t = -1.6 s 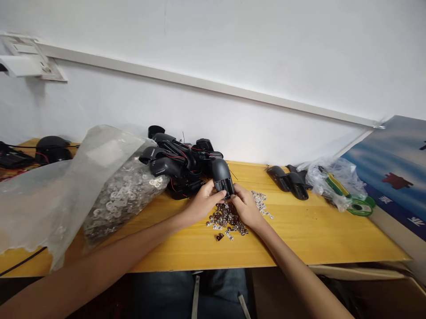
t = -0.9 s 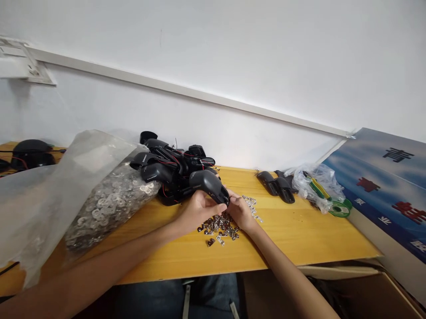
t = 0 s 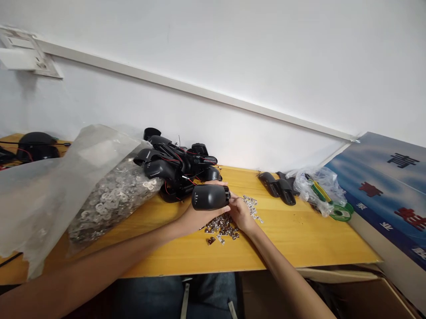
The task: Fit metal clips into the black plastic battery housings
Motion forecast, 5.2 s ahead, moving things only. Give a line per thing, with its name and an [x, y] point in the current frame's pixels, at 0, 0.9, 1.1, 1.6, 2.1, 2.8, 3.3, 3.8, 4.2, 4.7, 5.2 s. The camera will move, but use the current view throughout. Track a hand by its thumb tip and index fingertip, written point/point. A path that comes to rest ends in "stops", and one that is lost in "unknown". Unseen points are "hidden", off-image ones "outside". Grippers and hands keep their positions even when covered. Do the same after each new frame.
black plastic battery housing: [210, 197] [250, 186] [281, 167] [298, 186] [294, 190] stops
black plastic battery housing: [210, 174] [210, 174] [210, 174] [210, 174] [210, 174] [206, 173] [217, 153] [222, 175] [215, 168] [215, 172] [215, 173]
small metal clip: hidden hidden hidden hidden hidden hidden hidden hidden hidden [230, 191] [221, 195]
right hand: [227, 200]/[213, 191] [240, 196]/[249, 181] [273, 176]/[286, 169] [294, 186]/[303, 186] [259, 180]/[262, 171] [217, 166]/[209, 160] [223, 170]/[217, 170] [249, 192]/[244, 188] [221, 199]/[217, 197] [230, 188]/[229, 188] [223, 192]/[222, 191]

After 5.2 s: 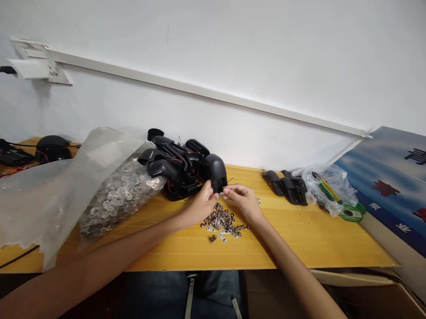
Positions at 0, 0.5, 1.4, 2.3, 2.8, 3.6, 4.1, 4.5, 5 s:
black plastic battery housing: [215, 172] [215, 173] [222, 176] [222, 178] [221, 176] [217, 180] [216, 177] [233, 181] [278, 169]
right hand: [225, 190]/[224, 189] [224, 191]/[223, 190] [226, 196]/[227, 196] [227, 199]/[227, 200] [228, 198]/[228, 199] [234, 192]/[222, 185] [232, 189]/[225, 185] [222, 193]/[230, 176] [276, 169]/[283, 169]

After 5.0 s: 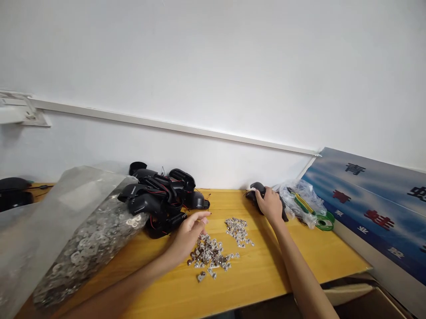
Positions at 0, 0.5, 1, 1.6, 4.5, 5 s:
black plastic battery housing: [258, 191] [261, 200] stops
black plastic battery housing: [196, 200] [196, 200] [210, 190] [201, 212] [196, 207] [196, 207]
left hand: [208, 217]/[210, 214] [201, 214]/[203, 219] [201, 214]/[204, 219] [195, 206]/[208, 209] unknown
right hand: [258, 190]/[263, 189] [210, 195]/[215, 185] [211, 192]/[216, 182] [217, 204]/[211, 193] [205, 228]/[202, 229] [203, 229]/[200, 230]

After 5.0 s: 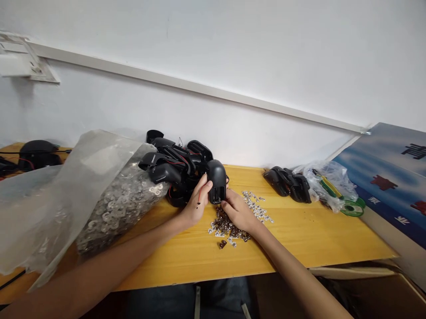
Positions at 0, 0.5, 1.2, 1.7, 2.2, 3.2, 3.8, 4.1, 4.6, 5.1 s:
black plastic battery housing: [216, 181] [215, 179] [213, 180] [209, 192] [210, 192] hidden hidden [281, 176] stops
black plastic battery housing: [200, 151] [200, 151] [200, 151] [200, 151] [200, 151] [200, 151] [200, 151] [194, 149] [207, 146] [220, 181]
left hand: [213, 181]/[219, 173] [217, 182]/[218, 171] [223, 189]/[224, 175] unknown
right hand: [220, 202]/[217, 203] [229, 194]/[223, 198] [230, 190]/[220, 191] [235, 194]/[228, 204] [234, 192]/[229, 203] unknown

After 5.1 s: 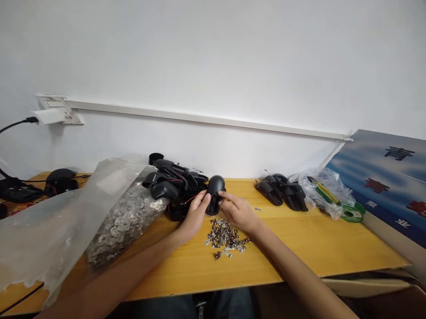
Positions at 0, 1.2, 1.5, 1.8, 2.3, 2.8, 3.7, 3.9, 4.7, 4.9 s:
black plastic battery housing: [215, 194] [216, 186] [220, 189] [219, 185] [215, 185] [214, 186] [214, 187] [215, 186] [218, 189] [218, 189]
left hand: [211, 193]/[212, 191] [213, 196]/[210, 186] [215, 199]/[216, 192] [216, 200]/[215, 191] [222, 204]/[220, 193] [221, 206]/[220, 193] [224, 208]/[221, 194] [223, 207]/[221, 196] [225, 211]/[224, 197] [226, 212]/[225, 197]
right hand: [223, 208]/[218, 206] [223, 206]/[220, 208] [224, 204]/[223, 205] [225, 201]/[224, 198] [222, 203]/[221, 201] [220, 204]/[220, 204] [221, 204]/[227, 201] [224, 204]/[228, 200] [227, 210]/[229, 211] [227, 210]/[230, 212]

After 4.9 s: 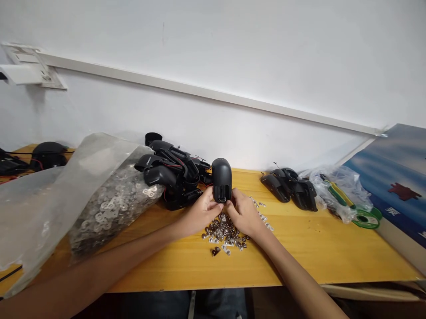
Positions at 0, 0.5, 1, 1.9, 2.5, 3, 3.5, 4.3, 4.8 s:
black plastic battery housing: [222, 180] [217, 185] [216, 185] [225, 192] [308, 172] [305, 184] stops
black plastic battery housing: hidden hidden hidden [214, 177] [214, 177] [214, 177] [220, 176] [217, 184] [230, 196]
left hand: [227, 206]/[227, 189] [225, 198]/[225, 199] [226, 200]/[225, 204] [220, 210]/[223, 211] [227, 215]/[233, 211] [228, 216]/[233, 222] [222, 204]/[225, 207] [217, 192]/[217, 184] [224, 206]/[227, 199]
right hand: [228, 202]/[231, 205] [237, 197]/[236, 197] [234, 197]/[226, 196] [218, 211]/[230, 185] [301, 171]/[314, 177] [233, 179]/[231, 166] [225, 185]/[222, 176] [233, 191]/[226, 195] [242, 170]/[227, 175]

